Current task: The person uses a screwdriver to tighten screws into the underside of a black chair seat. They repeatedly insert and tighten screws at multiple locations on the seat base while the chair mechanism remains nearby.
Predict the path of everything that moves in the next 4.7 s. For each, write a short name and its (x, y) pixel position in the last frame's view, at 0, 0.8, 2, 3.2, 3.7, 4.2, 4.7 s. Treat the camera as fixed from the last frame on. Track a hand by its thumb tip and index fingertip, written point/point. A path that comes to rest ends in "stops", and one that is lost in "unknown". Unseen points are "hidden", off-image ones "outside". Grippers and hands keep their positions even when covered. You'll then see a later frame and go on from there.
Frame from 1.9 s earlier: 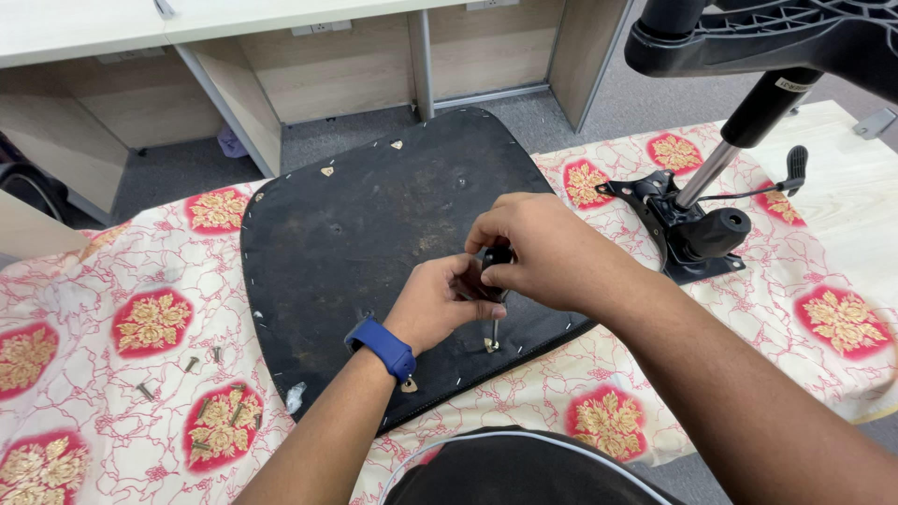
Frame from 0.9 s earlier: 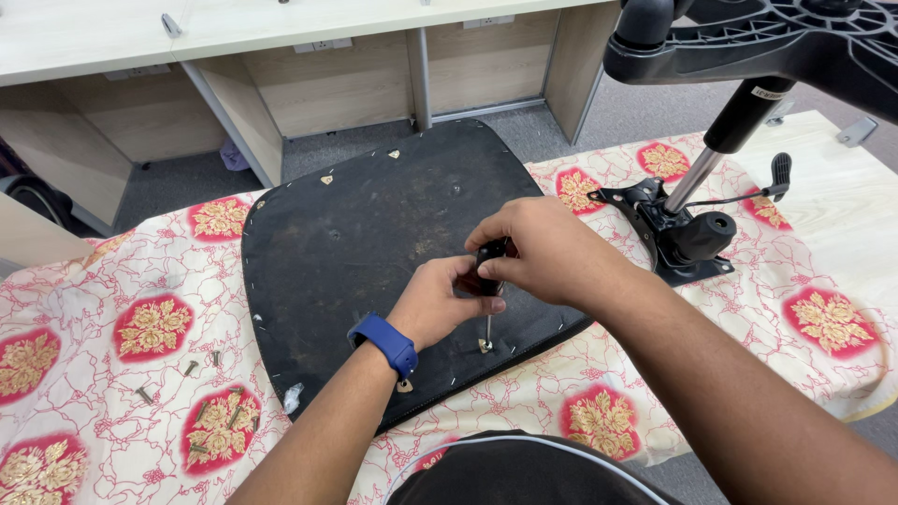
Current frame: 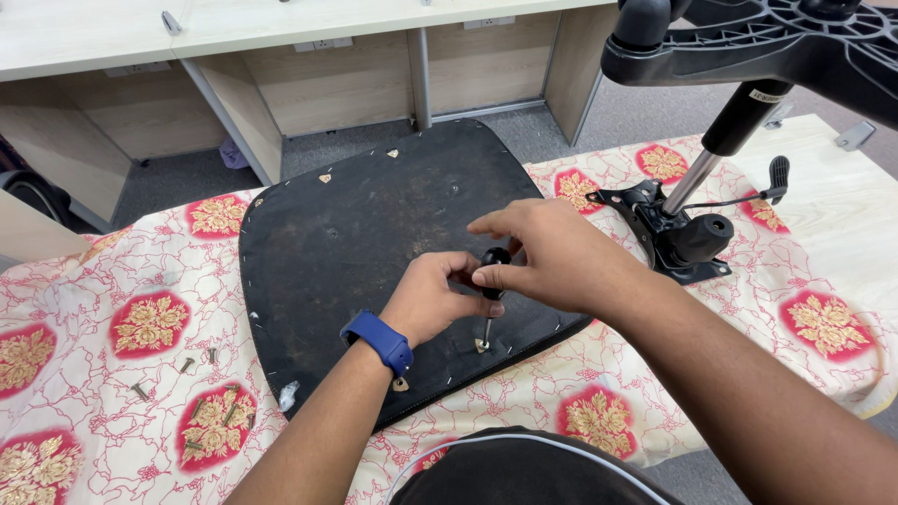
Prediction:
left hand: (498, 312)/(489, 288) (495, 323)/(486, 301) (494, 310)/(502, 280) (505, 346)/(493, 327) (500, 351)/(486, 347) (495, 345)/(498, 321) (491, 336)/(500, 310)
right hand: (491, 279)/(475, 229) (491, 293)/(480, 251) (491, 266)/(473, 244) (481, 297)/(484, 277) (480, 298)/(489, 277) (477, 296)/(479, 261) (483, 291)/(465, 267)

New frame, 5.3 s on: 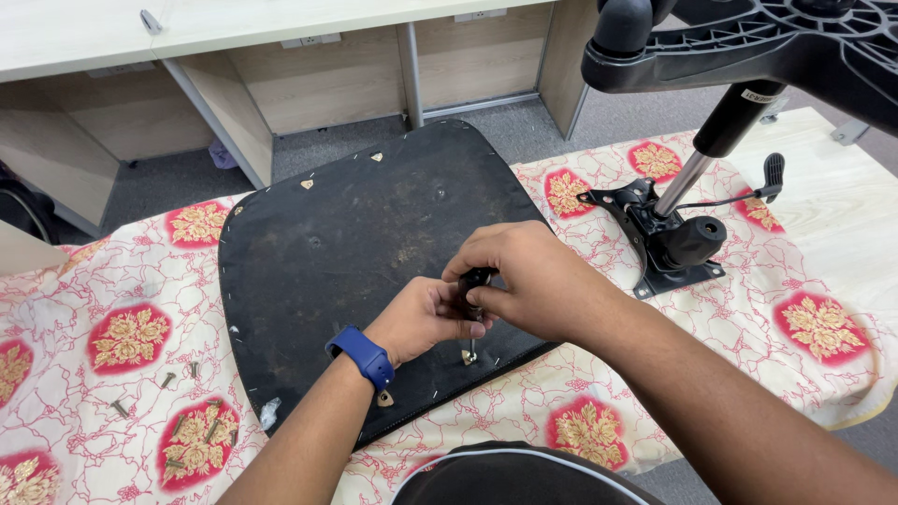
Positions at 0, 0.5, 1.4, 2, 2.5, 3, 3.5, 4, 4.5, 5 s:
black-handled screwdriver: (471, 302) (474, 297) (479, 294) (481, 300) (503, 293) (507, 275) (498, 291) (495, 291) (495, 289) (514, 265)
left hand: (481, 330)/(488, 311) (485, 328)/(487, 307) (490, 330)/(485, 304) (495, 334)/(488, 283) (485, 353)/(476, 336) (459, 350)/(454, 327) (388, 326)/(379, 327) (240, 350)/(236, 343) (224, 382)/(222, 374) (225, 393)/(227, 385)
right hand: (470, 304)/(453, 281) (466, 294)/(456, 262) (473, 293)/(484, 275) (477, 287)/(479, 273) (507, 280)/(506, 263) (525, 260)/(525, 240) (529, 307)/(532, 279) (528, 310)/(527, 287) (518, 308)/(525, 285) (532, 279)/(532, 285)

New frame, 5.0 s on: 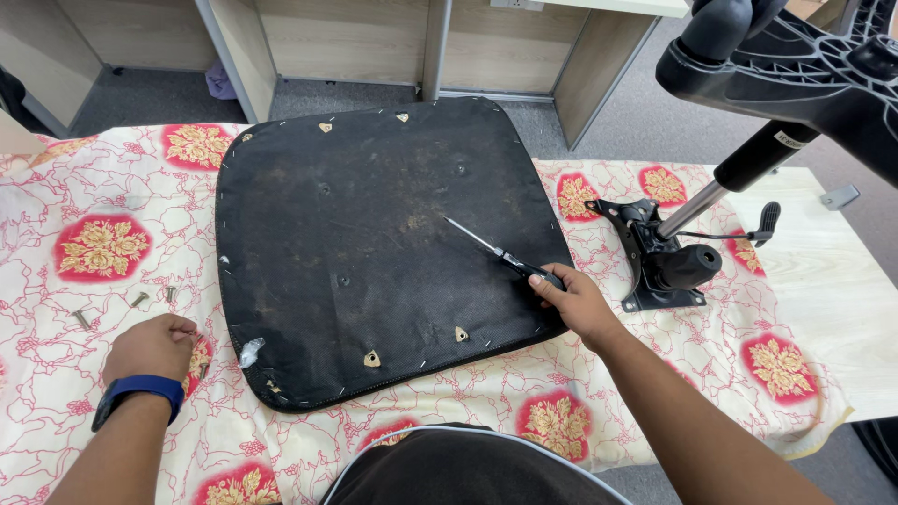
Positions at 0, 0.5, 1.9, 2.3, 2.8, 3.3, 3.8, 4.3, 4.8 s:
black-handled screwdriver: (515, 262) (511, 255) (527, 235) (555, 267) (567, 288) (551, 262) (546, 218) (564, 244) (566, 289)
black chair seat: (393, 248) (393, 250) (393, 252) (407, 267) (423, 268) (415, 266) (404, 253) (418, 278) (419, 305)
left hand: (189, 338)/(192, 329) (216, 277)/(224, 284) (255, 267)/(248, 256) (257, 255)/(254, 239) (279, 248)/(275, 231) (260, 236)/(260, 237) (246, 255)/(239, 261) (256, 270)/(252, 273) (256, 278)/(243, 293)
right hand: (530, 279)/(527, 285) (529, 275)/(531, 283) (545, 256)/(539, 267) (574, 293)/(565, 305) (587, 313)/(583, 327) (574, 285)/(565, 303) (565, 235)/(560, 253) (585, 265)/(576, 284) (589, 312)/(580, 333)

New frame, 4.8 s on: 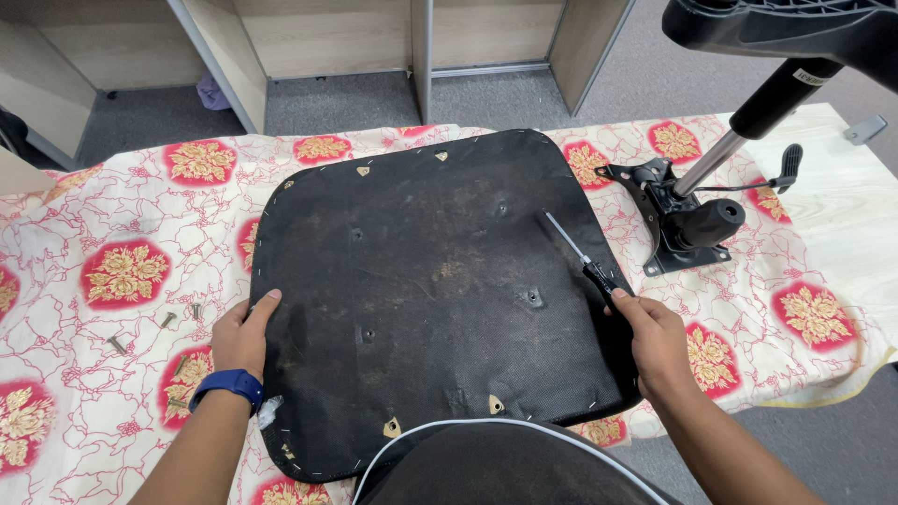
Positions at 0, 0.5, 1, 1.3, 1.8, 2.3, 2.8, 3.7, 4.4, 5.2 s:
black-handled screwdriver: (592, 271) (579, 271) (551, 237) (532, 179) (498, 93) (461, 62) (439, 46) (425, 45) (454, 64) (439, 107)
left hand: (275, 290)/(264, 304) (287, 294)/(248, 289) (352, 275)/(304, 246) (399, 251)/(374, 222) (415, 156)/(405, 134) (425, 140)/(416, 117) (435, 136)/(429, 116) (433, 134)/(427, 128) (452, 104)/(448, 76) (459, 119)/(444, 103)
right hand: (618, 293)/(610, 315) (597, 292)/(610, 310) (561, 256)/(585, 239) (533, 176)/(552, 167) (493, 77)/(508, 79) (453, 41)/(468, 40) (426, 31)/(440, 18) (403, 42)/(428, 29) (442, 72)/(458, 47) (447, 87)/(451, 78)

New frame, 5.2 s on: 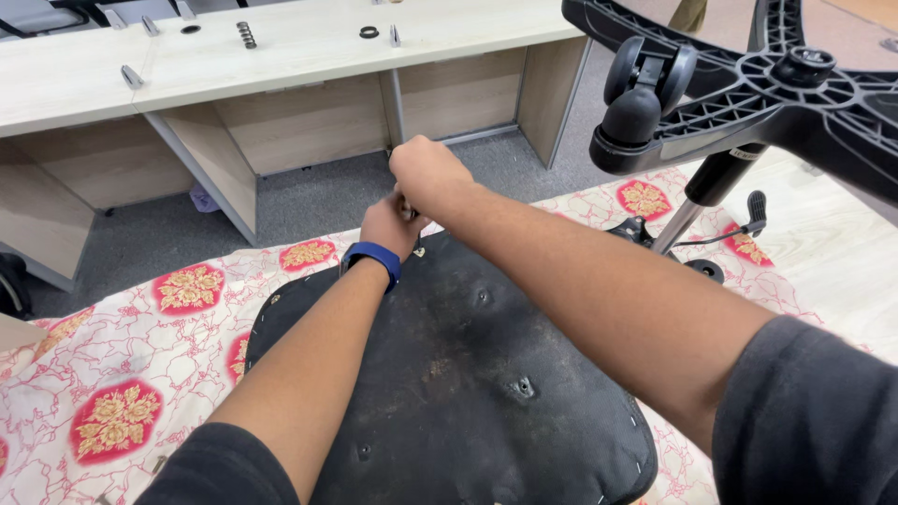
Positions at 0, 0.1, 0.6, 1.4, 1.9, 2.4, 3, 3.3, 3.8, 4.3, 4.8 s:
black-handled screwdriver: (408, 208) (421, 201) (419, 199) (404, 200) (404, 187) (403, 186) (398, 190) (402, 188) (397, 184) (394, 200) (534, 301)
left hand: (430, 214)/(413, 201) (429, 209)/(416, 182) (435, 211)/(422, 196) (417, 211)/(404, 199) (412, 205)/(399, 184) (416, 203)/(394, 195) (417, 207)/(397, 191) (415, 208)/(397, 196) (418, 209)/(396, 199) (414, 221)/(398, 208) (334, 326)/(282, 312)
right hand: (412, 191)/(415, 182) (422, 179)/(423, 175) (423, 192)/(411, 181) (416, 190)/(383, 173) (406, 174)/(389, 168) (397, 167)/(391, 154) (378, 183)/(390, 157) (410, 174)/(389, 177) (390, 174)/(393, 154) (373, 189)/(370, 164) (523, 232)/(541, 243)

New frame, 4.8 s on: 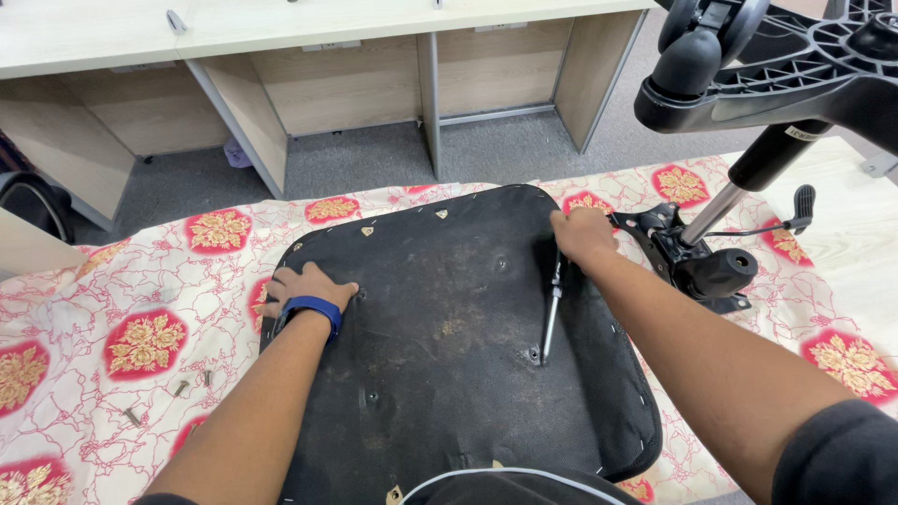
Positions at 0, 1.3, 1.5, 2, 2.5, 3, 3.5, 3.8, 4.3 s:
black-handled screwdriver: (557, 285) (591, 347) (572, 322) (486, 205) (474, 201) (457, 181) (449, 171) (435, 172) (427, 170)
black chair seat: (449, 332) (467, 370) (467, 376) (457, 367) stops
left hand: (356, 287)/(307, 268) (339, 355)/(274, 344) (375, 326)/(334, 295) (438, 275)/(437, 237) (457, 284)/(451, 223) (455, 267)/(448, 217) (453, 257)/(442, 213) (452, 255)/(439, 211) (452, 258)/(436, 206)
right hand: (554, 213)/(570, 226) (577, 287)/(593, 298) (547, 253)/(569, 261) (482, 176)/(500, 158) (461, 182)/(478, 160) (443, 160)/(460, 140) (434, 147)/(450, 126) (415, 156)/(435, 129) (406, 146)/(419, 114)

